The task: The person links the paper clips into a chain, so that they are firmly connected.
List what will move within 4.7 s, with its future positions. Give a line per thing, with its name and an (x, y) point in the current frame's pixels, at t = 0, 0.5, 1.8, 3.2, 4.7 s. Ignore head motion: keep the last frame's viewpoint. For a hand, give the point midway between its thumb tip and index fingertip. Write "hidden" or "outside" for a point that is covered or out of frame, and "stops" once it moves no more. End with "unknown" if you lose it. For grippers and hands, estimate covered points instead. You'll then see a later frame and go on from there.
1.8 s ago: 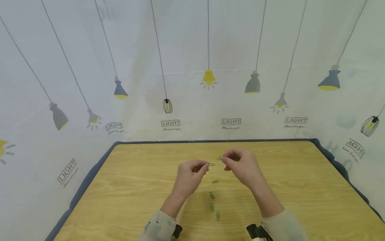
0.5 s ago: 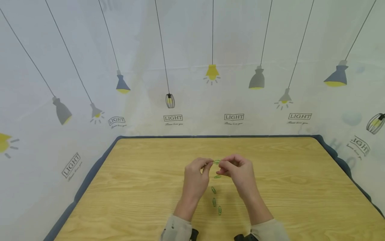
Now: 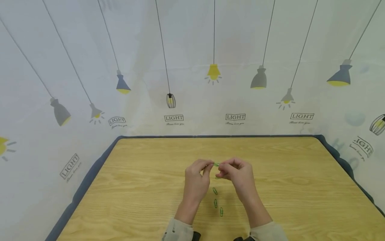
green paper clip chain: (215, 164) (215, 163) (202, 179) (198, 181) (200, 187)
green paper clip: (218, 165) (219, 165) (211, 156) (205, 158) (208, 161)
green paper clip: (217, 178) (217, 178) (217, 178) (219, 178) (220, 158)
left hand: (213, 162) (213, 161) (209, 155) (204, 156) (205, 158)
right hand: (220, 163) (221, 162) (221, 153) (218, 174) (220, 156)

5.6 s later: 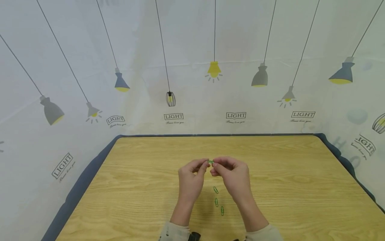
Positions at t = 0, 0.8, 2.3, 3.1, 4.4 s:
green paper clip chain: (209, 161) (210, 162) (205, 187) (203, 189) (204, 190)

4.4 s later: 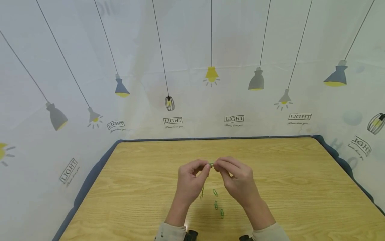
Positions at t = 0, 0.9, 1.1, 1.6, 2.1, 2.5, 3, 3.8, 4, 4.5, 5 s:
green paper clip: (215, 193) (215, 193) (215, 193) (214, 192) (212, 172) (218, 158) (215, 162) (216, 163) (216, 164) (217, 163) (219, 160)
left hand: (211, 163) (203, 160) (203, 160) (204, 160) (206, 161) (207, 161) (210, 162) (211, 163) (212, 163) (209, 163) (212, 164)
right hand: (214, 163) (213, 176) (213, 184) (215, 191) (215, 173) (218, 157) (216, 161) (217, 161) (217, 162) (219, 162) (220, 159)

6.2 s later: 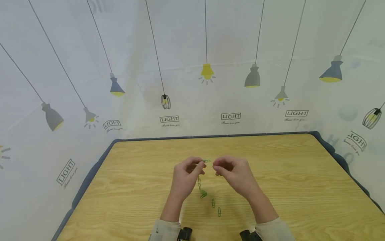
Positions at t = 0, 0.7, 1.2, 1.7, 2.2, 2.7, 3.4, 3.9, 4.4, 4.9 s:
green paper clip: (219, 212) (219, 212) (219, 212) (219, 212) (219, 212) (219, 212) (217, 213) (223, 196) (220, 175) (216, 164)
right hand: (213, 165) (217, 193) (220, 204) (220, 203) (218, 203) (218, 206) (219, 209) (220, 196) (219, 172) (218, 162)

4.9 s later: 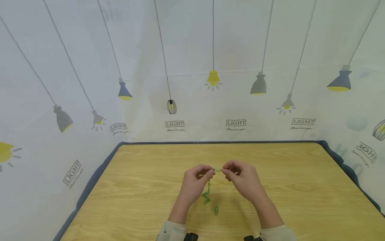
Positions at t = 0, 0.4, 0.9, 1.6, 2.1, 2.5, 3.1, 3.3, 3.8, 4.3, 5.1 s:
green paper clip: (221, 170) (219, 171) (216, 169) (217, 170) (217, 172) (217, 174) (216, 172) (215, 172) (214, 173) stops
right hand: (222, 168) (220, 168) (217, 166) (218, 168) (218, 170) (219, 170) (218, 169) (217, 170) (216, 171) (216, 172) (216, 179)

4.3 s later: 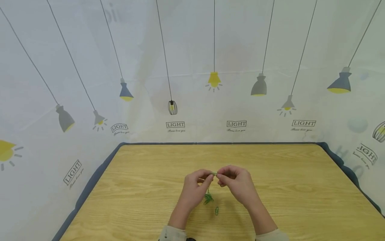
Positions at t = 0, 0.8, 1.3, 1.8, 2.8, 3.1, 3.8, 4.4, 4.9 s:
green paper clip: (217, 211) (217, 211) (217, 211) (217, 211) (219, 217) (220, 217) (222, 204) (221, 191) (221, 182)
right hand: (217, 172) (216, 179) (216, 189) (216, 198) (221, 211) (223, 210) (223, 200) (219, 187) (221, 179)

